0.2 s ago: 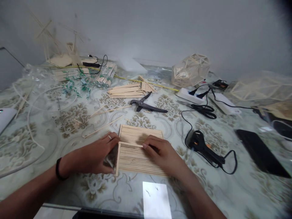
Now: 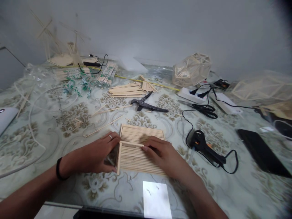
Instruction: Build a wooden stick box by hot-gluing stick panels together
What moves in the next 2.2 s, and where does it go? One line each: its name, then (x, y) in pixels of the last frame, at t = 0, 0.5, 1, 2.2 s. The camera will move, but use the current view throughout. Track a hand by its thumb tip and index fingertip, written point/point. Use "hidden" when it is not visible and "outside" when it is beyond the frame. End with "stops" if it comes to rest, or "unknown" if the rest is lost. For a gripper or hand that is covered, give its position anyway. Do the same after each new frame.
right hand: (143, 145)/(145, 154) (143, 147)/(143, 153) (135, 163)/(131, 160) (124, 176)/(122, 183)

